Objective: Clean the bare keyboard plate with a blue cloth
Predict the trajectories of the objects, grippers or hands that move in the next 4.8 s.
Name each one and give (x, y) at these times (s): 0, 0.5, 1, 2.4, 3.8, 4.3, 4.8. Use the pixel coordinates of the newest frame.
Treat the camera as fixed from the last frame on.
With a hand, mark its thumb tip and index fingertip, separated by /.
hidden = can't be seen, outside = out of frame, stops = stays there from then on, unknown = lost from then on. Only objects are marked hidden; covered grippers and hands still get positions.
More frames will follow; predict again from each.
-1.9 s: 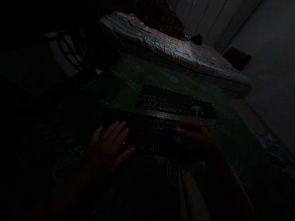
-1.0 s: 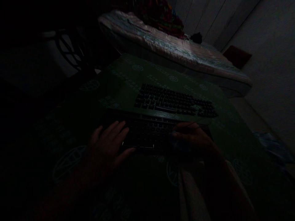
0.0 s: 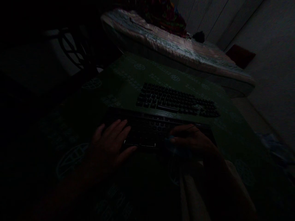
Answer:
blue cloth: (176, 147) (176, 146) (180, 149) (180, 138) (176, 142) (160, 138) (161, 143)
left hand: (133, 146)/(132, 130) (133, 146)/(132, 130) (133, 146)/(132, 130) (132, 145)/(130, 129) (132, 145)/(129, 129) (132, 146)/(130, 130) (126, 121)/(126, 112)
right hand: (170, 141)/(170, 140) (172, 141)/(172, 140) (172, 145)/(171, 141) (177, 133)/(176, 132) (175, 135)/(174, 133) (157, 133)/(155, 134) (157, 136)/(157, 138)

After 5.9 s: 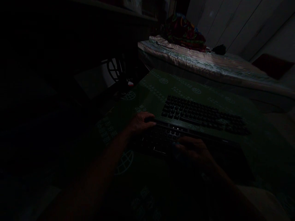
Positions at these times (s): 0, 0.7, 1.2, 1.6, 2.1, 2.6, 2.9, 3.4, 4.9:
blue cloth: (179, 152) (178, 147) (173, 152) (178, 155) (185, 151) (177, 154) (176, 155) (187, 150) (185, 148)
right hand: (176, 147)/(175, 149) (177, 140)/(175, 141) (172, 146)/(169, 147) (174, 148)/(174, 152) (182, 144)/(182, 144) (177, 146)/(174, 149) (175, 147)/(173, 151) (183, 143)/(182, 145) (182, 139)/(181, 139)

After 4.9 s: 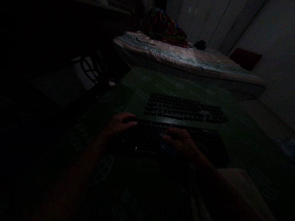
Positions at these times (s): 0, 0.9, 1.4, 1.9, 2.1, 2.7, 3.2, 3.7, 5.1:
blue cloth: (166, 145) (160, 148) (170, 146) (169, 142) (168, 146) (176, 147) (175, 150) (175, 145) (164, 152)
right hand: (162, 137)/(163, 138) (160, 139)/(159, 141) (166, 137)/(167, 139) (166, 135)/(166, 136) (165, 137)/(166, 140) (171, 139)/(172, 141) (170, 141)/(171, 144) (172, 138)/(172, 141) (160, 145)/(159, 149)

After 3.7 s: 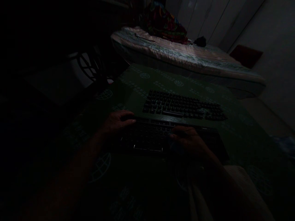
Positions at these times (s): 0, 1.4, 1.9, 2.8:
blue cloth: (174, 143) (162, 150) (182, 137) (170, 141)
right hand: (171, 135)/(170, 139) (159, 143)/(157, 147) (178, 127)/(180, 128) (168, 132)/(167, 134)

